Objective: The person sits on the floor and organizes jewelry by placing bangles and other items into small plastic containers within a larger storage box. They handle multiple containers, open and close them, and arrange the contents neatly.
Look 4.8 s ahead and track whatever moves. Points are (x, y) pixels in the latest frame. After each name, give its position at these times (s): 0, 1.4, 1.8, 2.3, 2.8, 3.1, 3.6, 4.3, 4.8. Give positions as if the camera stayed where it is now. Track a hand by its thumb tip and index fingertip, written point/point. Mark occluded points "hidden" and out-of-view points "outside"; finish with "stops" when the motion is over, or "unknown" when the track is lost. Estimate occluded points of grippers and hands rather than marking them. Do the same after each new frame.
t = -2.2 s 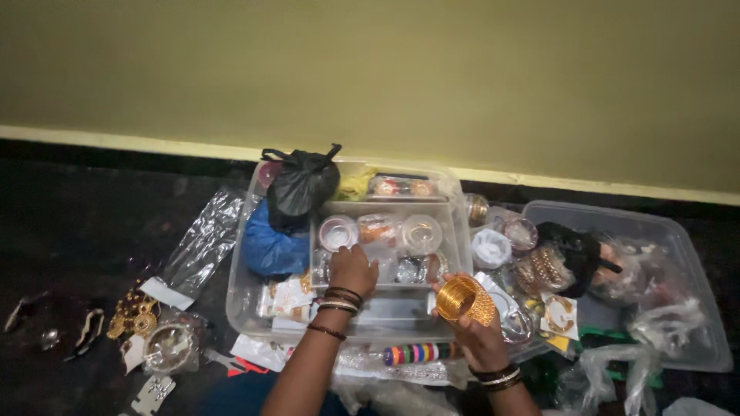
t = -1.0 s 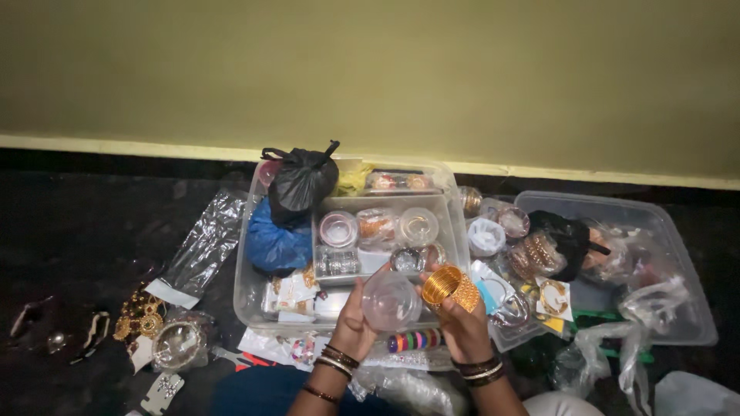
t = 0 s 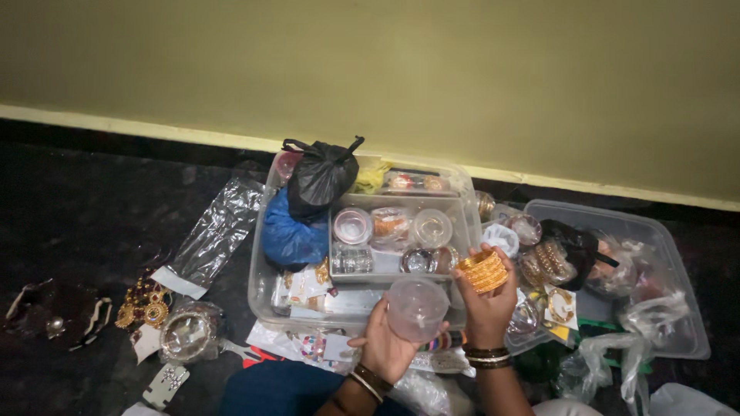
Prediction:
stack of gold bangles: (483, 272) (433, 259) (432, 325) (417, 327) (406, 317) (406, 314) (407, 315) (399, 295) (388, 302)
clear round plastic container with hinged lid: (416, 309) (429, 341) (416, 323) (416, 324) (403, 314) (403, 313) (405, 313) (394, 299) (399, 300)
left hand: (384, 292)/(419, 284) (413, 297)/(451, 315) (394, 290)/(432, 292) (397, 292)/(433, 296) (384, 285)/(424, 293) (384, 284)/(421, 287) (386, 286)/(420, 283) (369, 280)/(401, 269) (374, 278)/(410, 272)
right hand: (458, 275)/(491, 248) (424, 273)/(419, 234) (428, 360)/(413, 294) (424, 348)/(402, 301) (402, 350)/(397, 294) (402, 343)/(397, 297) (412, 347)/(395, 294) (387, 329)/(395, 266) (385, 342)/(380, 274)

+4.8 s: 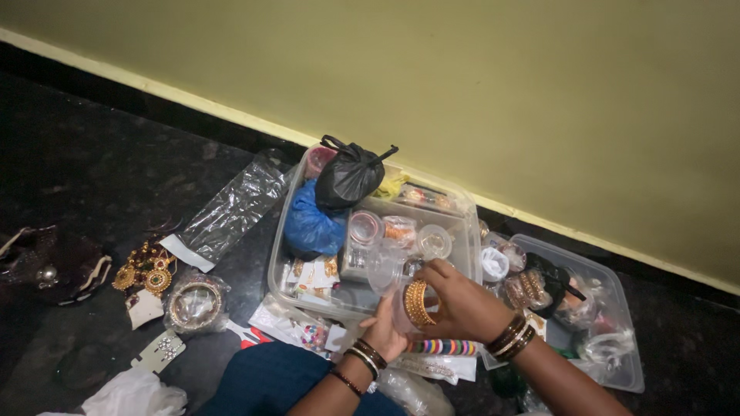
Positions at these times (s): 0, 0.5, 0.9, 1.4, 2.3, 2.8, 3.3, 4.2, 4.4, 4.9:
stack of gold bangles: (421, 303) (417, 302) (417, 302) (416, 302) (420, 299) (419, 300) (415, 298) (412, 299) (424, 310) (432, 328)
clear round plastic container with hinged lid: (410, 305) (410, 303) (411, 304) (413, 305) (416, 301) (416, 303) (413, 301) (411, 301) (422, 311) (430, 328)
left hand: (391, 281)/(422, 281) (389, 281)/(420, 280) (390, 282)/(418, 280) (392, 282)/(422, 280) (390, 277)/(425, 280) (387, 277)/(422, 278) (386, 276)/(423, 282) (380, 279)/(420, 282) (398, 285)/(434, 291) (405, 292)/(449, 309)
right hand: (415, 339)/(414, 275) (412, 331)/(415, 261) (411, 331)/(407, 263) (419, 333)/(407, 262) (419, 328)/(412, 264) (420, 331)/(412, 267) (427, 307)/(427, 268) (439, 288)/(436, 273) (448, 278)/(442, 264) (473, 234)/(424, 239)

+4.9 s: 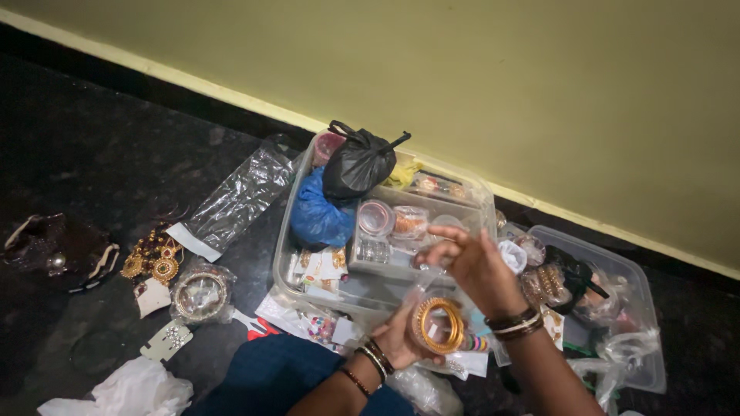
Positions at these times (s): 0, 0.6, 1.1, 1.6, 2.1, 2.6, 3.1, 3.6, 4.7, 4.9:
stack of gold bangles: (438, 325) (431, 327) (431, 328) (431, 315) (422, 310) (417, 308) (417, 312) (423, 313) (422, 300) (427, 306)
clear round plastic container with hinged lid: (436, 325) (431, 326) (432, 325) (434, 314) (425, 309) (420, 306) (419, 310) (425, 310) (424, 297) (428, 304)
left hand: (411, 287)/(457, 306) (410, 283)/(444, 296) (411, 287)/(444, 300) (409, 284)/(450, 294) (402, 284)/(439, 289) (397, 279)/(433, 284) (402, 278)/(439, 288) (401, 279)/(438, 291) (407, 285)/(428, 281) (410, 281)/(445, 298)
right hand: (484, 231)/(431, 235) (449, 357)/(409, 302) (457, 359)/(410, 303) (438, 356)/(430, 277) (421, 345)/(423, 273) (420, 343)/(416, 274) (422, 349)/(422, 277) (435, 351)/(419, 271) (431, 335)/(430, 264) (434, 344)/(421, 271)

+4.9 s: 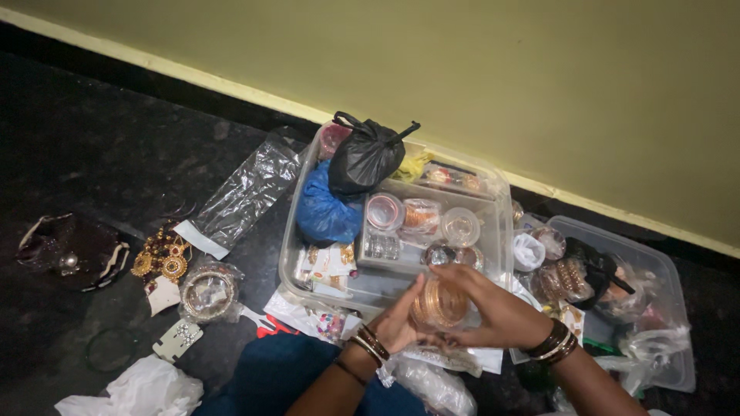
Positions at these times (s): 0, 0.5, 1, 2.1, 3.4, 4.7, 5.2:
stack of gold bangles: (439, 303) (447, 248) (427, 247) (520, 209) (419, 247) stops
clear round plastic container with hinged lid: (441, 300) (449, 247) (428, 246) (522, 209) (420, 246) stops
stack of dark brown and gold bangles: (439, 255) hidden hidden (445, 269) hidden (443, 262) (444, 268)
left hand: (421, 276)/(459, 293) (350, 246)/(362, 233) (350, 242)/(360, 233) (433, 284)/(429, 278) (398, 270)/(386, 274) (389, 264)/(393, 259) (448, 281)/(431, 273)
right hand: (447, 343)/(433, 266) (457, 281)/(444, 222) (436, 268)/(415, 228) (517, 241)/(524, 183) (432, 274)/(409, 227) (452, 254)/(437, 244) (456, 261)/(438, 250)

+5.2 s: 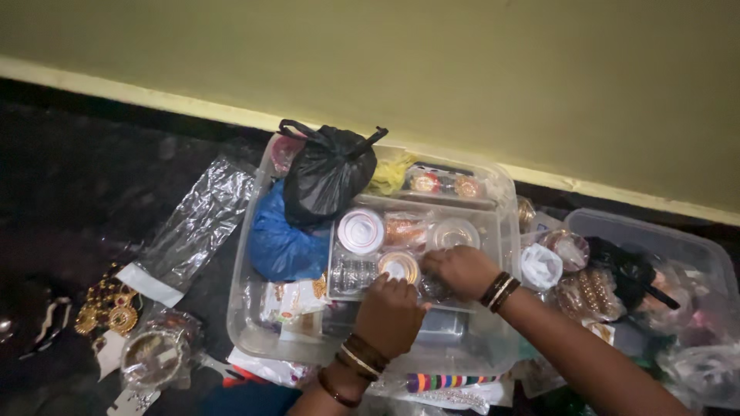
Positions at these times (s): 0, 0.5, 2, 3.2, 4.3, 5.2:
stack of dark brown and gold bangles: (434, 285) (439, 287) (440, 283) (459, 277) (432, 278) (431, 275)
left hand: (430, 309)/(412, 300) (428, 307)/(401, 319) (430, 309)/(402, 321) (424, 281)/(416, 255) (414, 284)/(433, 241) (444, 304)/(435, 248)
right hand: (447, 276)/(426, 265) (439, 271)/(428, 262) (444, 277)/(433, 265) (471, 290)/(463, 254) (433, 311)/(456, 280) (429, 309)/(462, 270)

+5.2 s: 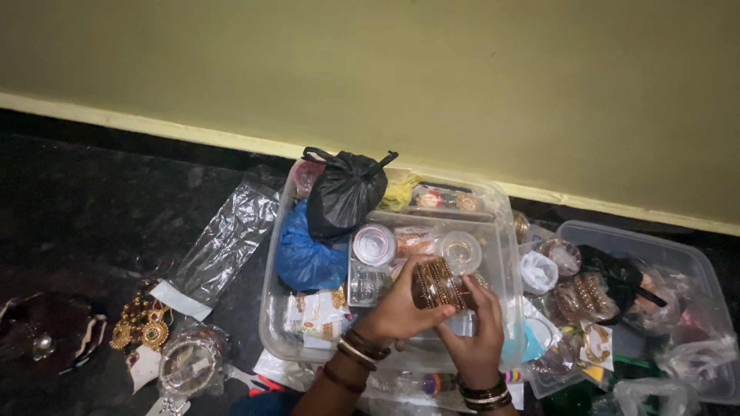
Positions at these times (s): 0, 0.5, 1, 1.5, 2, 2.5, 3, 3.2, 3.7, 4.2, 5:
stack of dark brown and gold bangles: (438, 284) (439, 281) (434, 268) (457, 279) (445, 288) (446, 292) (448, 291) (450, 292) (442, 290) (437, 288) (434, 291)
left hand: (452, 310)/(440, 259) (418, 266)/(444, 259) (402, 259)/(440, 257) (406, 269)/(419, 250) (416, 284)/(422, 265) (409, 325)/(412, 300) (416, 317)/(425, 283) (429, 310)/(437, 280) (340, 317)/(337, 289) (338, 306)/(338, 279) (353, 307)/(358, 276)
right hand: (437, 317)/(467, 278) (430, 314)/(457, 281) (430, 301)/(459, 257) (471, 282)/(463, 248) (454, 283)/(436, 271) (444, 287)/(434, 281) (453, 286)/(437, 277) (456, 288)/(438, 278) (447, 294)/(434, 276) (449, 306)/(433, 275) (381, 256)/(363, 232)

